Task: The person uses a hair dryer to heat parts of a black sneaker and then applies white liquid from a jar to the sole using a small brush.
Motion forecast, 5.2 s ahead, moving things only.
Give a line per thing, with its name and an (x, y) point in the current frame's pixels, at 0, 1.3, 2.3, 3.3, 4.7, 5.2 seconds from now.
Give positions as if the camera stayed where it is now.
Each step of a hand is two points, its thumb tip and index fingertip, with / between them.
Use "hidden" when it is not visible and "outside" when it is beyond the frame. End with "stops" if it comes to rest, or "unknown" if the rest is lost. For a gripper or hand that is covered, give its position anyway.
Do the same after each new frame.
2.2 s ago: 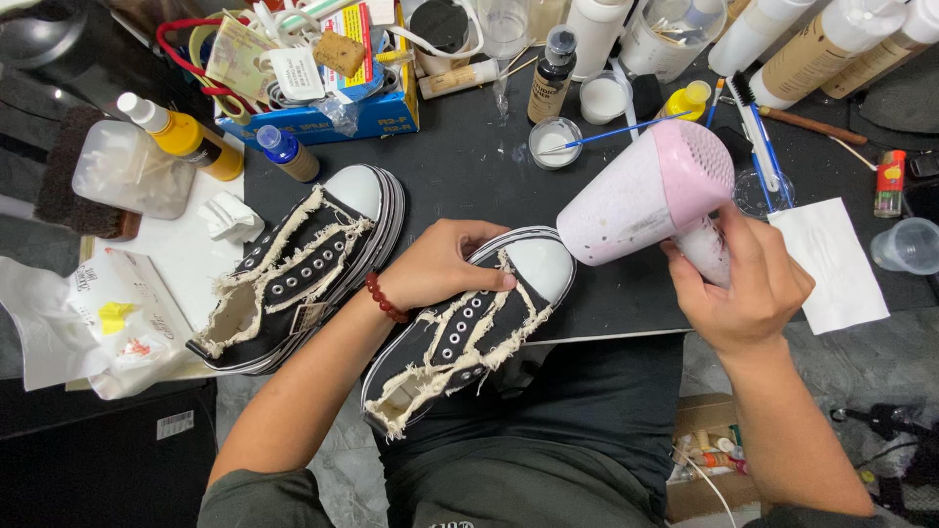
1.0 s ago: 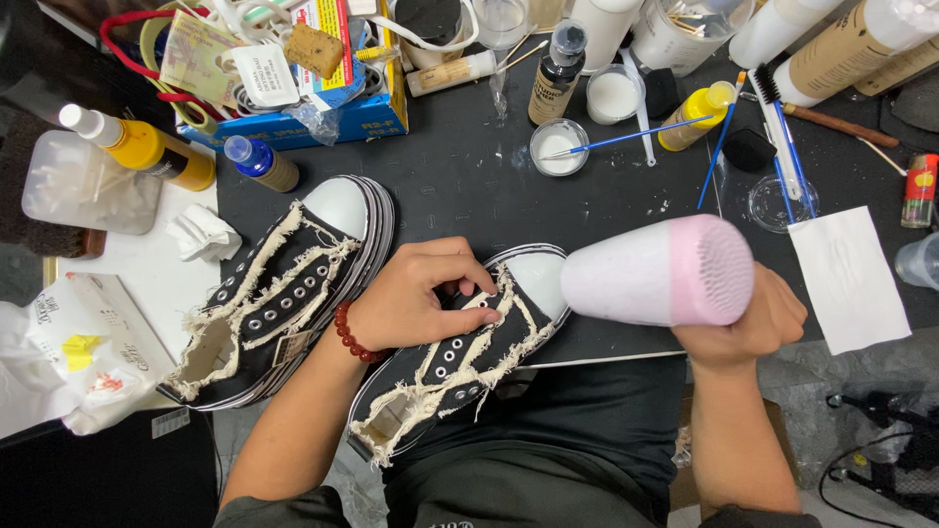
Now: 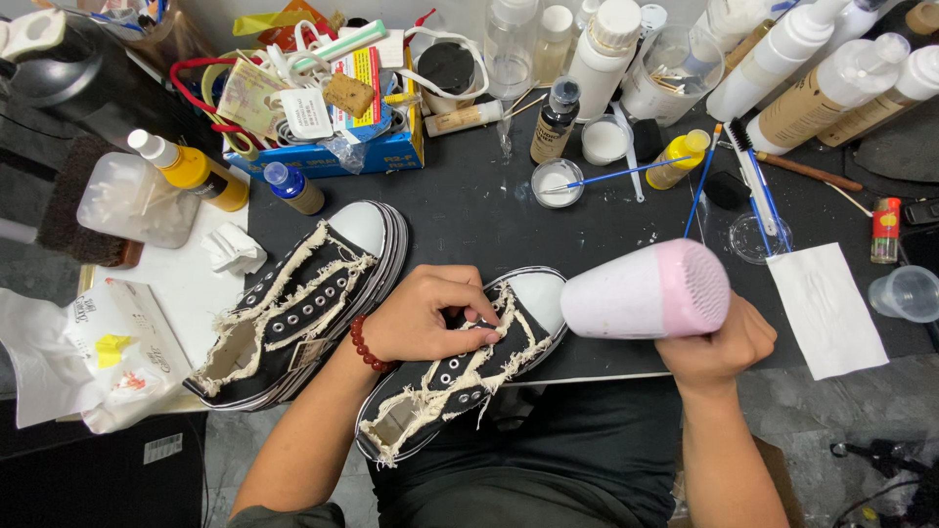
pink and white hair dryer: (650, 292) (643, 274) (667, 236) (695, 277) (614, 263) (577, 251)
left hand: (492, 340)/(494, 327) (468, 294)/(441, 298) (471, 282)/(457, 287) stops
right hand: (662, 283)/(695, 288) (679, 277)/(704, 285) (700, 276)/(725, 263) (688, 309)/(713, 303) (650, 286)/(685, 277) (624, 277)/(650, 264)

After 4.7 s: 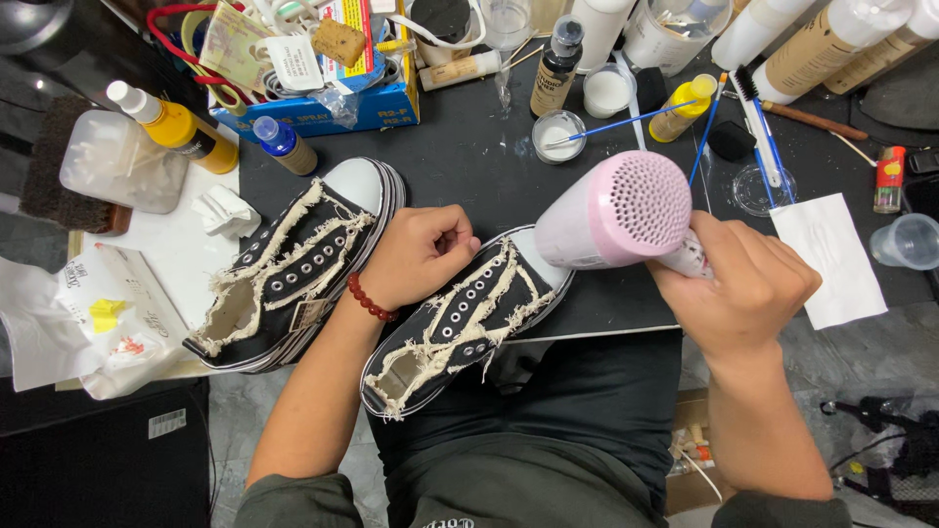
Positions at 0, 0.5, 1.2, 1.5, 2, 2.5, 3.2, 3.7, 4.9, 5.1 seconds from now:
pink and white hair dryer: (619, 214) (581, 202) (607, 223) (624, 222) outside (707, 278) (626, 249) (610, 228) (663, 235) (651, 247)
left hand: (475, 245)/(460, 248) (475, 242)/(462, 245) (477, 246)/(464, 249) (478, 247)/(464, 249) (477, 241)/(464, 244) (474, 247)/(463, 249) (473, 260)/(463, 260) (479, 273)/(460, 263) (474, 274)/(476, 266) (478, 274)/(468, 269)
right hand: (655, 237)/(692, 224) (629, 229)/(656, 212) (645, 251)/(671, 233) (644, 261)/(679, 240) outside (754, 306)/(780, 278) (650, 281)/(689, 244) (631, 275)/(664, 232) (668, 282)/(696, 261) (660, 287)/(689, 265)

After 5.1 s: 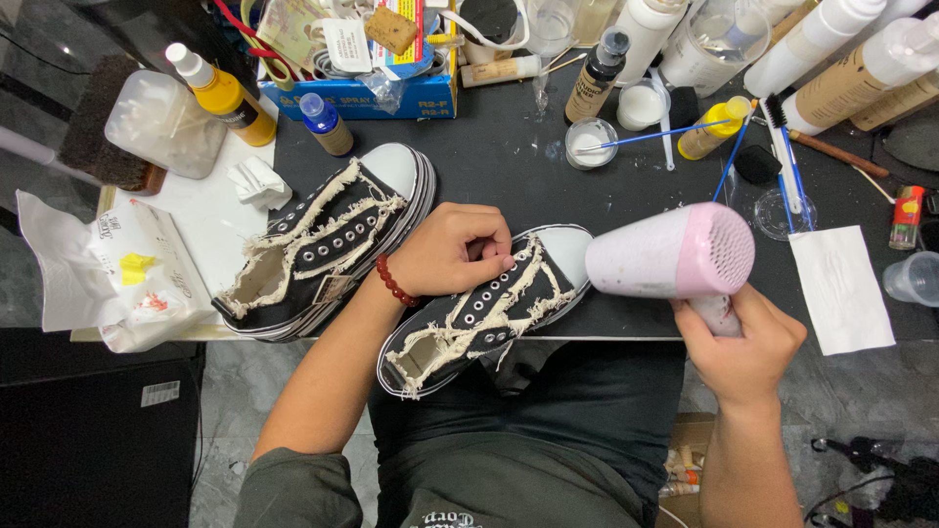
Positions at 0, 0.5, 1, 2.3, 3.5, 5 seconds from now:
pink and white hair dryer: (676, 254) (673, 242) (656, 218) (659, 219) (609, 196) (618, 210)
left hand: (508, 264)/(499, 259) (482, 381)/(505, 297) (493, 323)/(484, 301) (509, 339)/(493, 312) (463, 309)/(472, 287) (453, 294)/(450, 282)
right hand: (681, 293)/(712, 273) (674, 284)/(703, 268) (650, 273)/(679, 242) (654, 275)/(694, 242) (626, 253)/(663, 205) (628, 263)/(668, 221)

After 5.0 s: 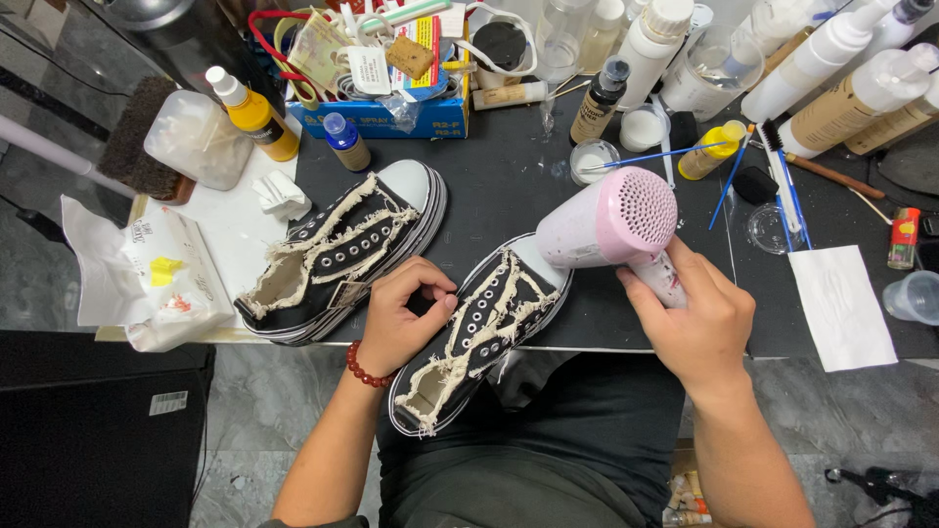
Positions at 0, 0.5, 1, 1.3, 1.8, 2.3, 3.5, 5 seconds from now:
pink and white hair dryer: (612, 221) (632, 215) (630, 213) (630, 220) (585, 217) (610, 245) (632, 226) (640, 236)
left hand: (453, 298)/(450, 287) (449, 298)/(445, 290) (450, 298)/(448, 292) (451, 296)/(448, 292) (449, 295)/(447, 291) (450, 293)/(442, 292) (439, 288)/(420, 299) (438, 294)/(432, 295)
right hand: (621, 272)/(658, 232) (634, 271)/(671, 231) (633, 269)/(670, 230) (637, 268)/(676, 234) (605, 265)/(636, 227) (624, 289)/(659, 254) (638, 275)/(675, 243) (645, 284)/(683, 249)

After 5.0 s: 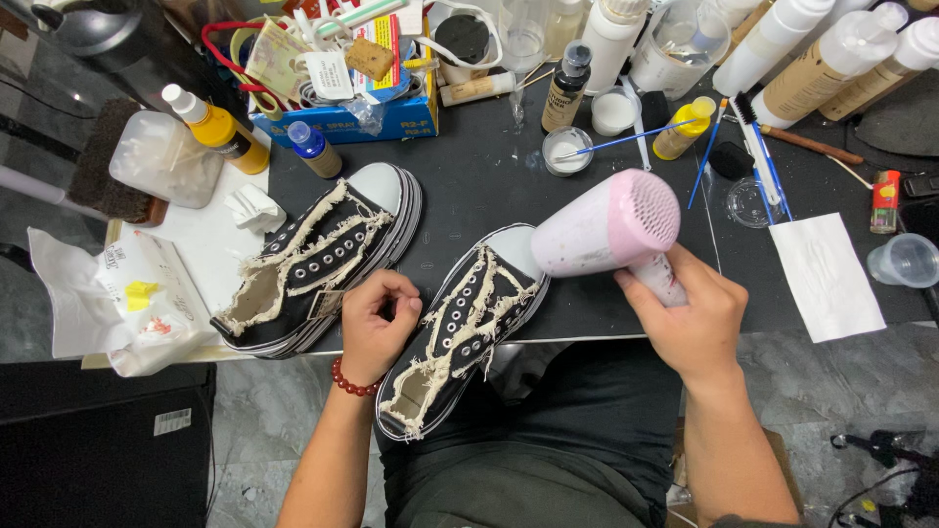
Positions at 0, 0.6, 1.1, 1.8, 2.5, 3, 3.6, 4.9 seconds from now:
pink and white hair dryer: (612, 226) (615, 219) (597, 232) (577, 195) (631, 210) (635, 204) (624, 220) (640, 213)
left hand: (416, 299)/(410, 300) (402, 291)/(408, 304) (395, 289)/(403, 306) (404, 290)/(405, 307) (398, 293)/(402, 311) (399, 291)/(403, 309) (402, 293)/(404, 310) (408, 294)/(405, 310)
right hand: (621, 274)/(654, 236) (624, 269)/(656, 230) (614, 268)/(646, 232) (596, 245)/(623, 200) (633, 264)/(666, 236) (638, 262)/(668, 232) (636, 264)/(667, 234) (644, 262)/(676, 240)

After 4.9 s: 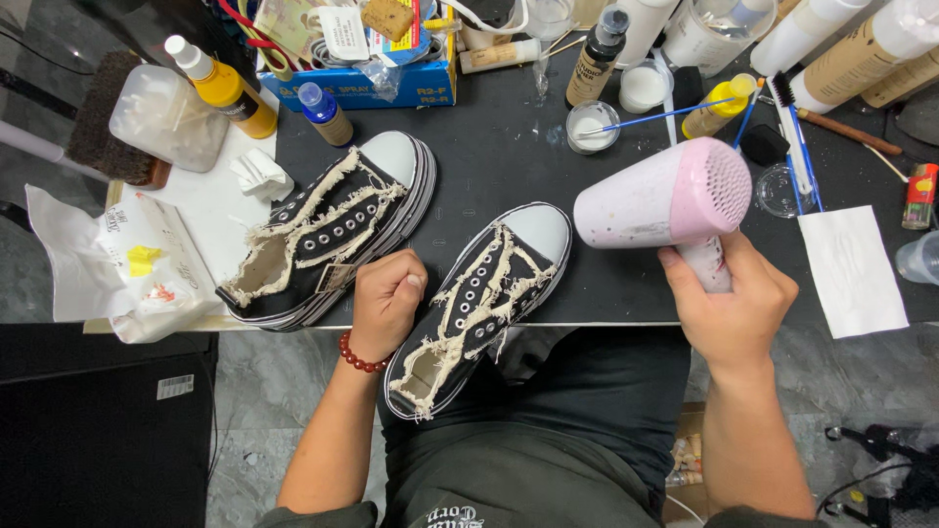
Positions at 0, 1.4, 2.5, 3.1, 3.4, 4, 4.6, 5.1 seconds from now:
pink and white hair dryer: (668, 198) (673, 215) (651, 259) (577, 354) (589, 374) (636, 411) (716, 323) (737, 296)
black frayed sneaker with white toe cap: (477, 309) (477, 309) (453, 297) (456, 296) (454, 291) (473, 278) (488, 270) (504, 249)
left hand: (418, 274)/(415, 291) (437, 274)/(418, 279) (446, 290)/(432, 275) (440, 295)/(432, 276) (440, 282)/(422, 270) (472, 244)/(443, 256) (506, 222)/(480, 217) (525, 253)/(498, 245)
right hand: (668, 250)/(704, 228) (659, 267)/(696, 240) (640, 290)/(670, 273) (595, 340)/(608, 322) (575, 367)/(593, 346) (603, 397)/(633, 367) (661, 327)/(739, 301) (679, 312)/(711, 294)

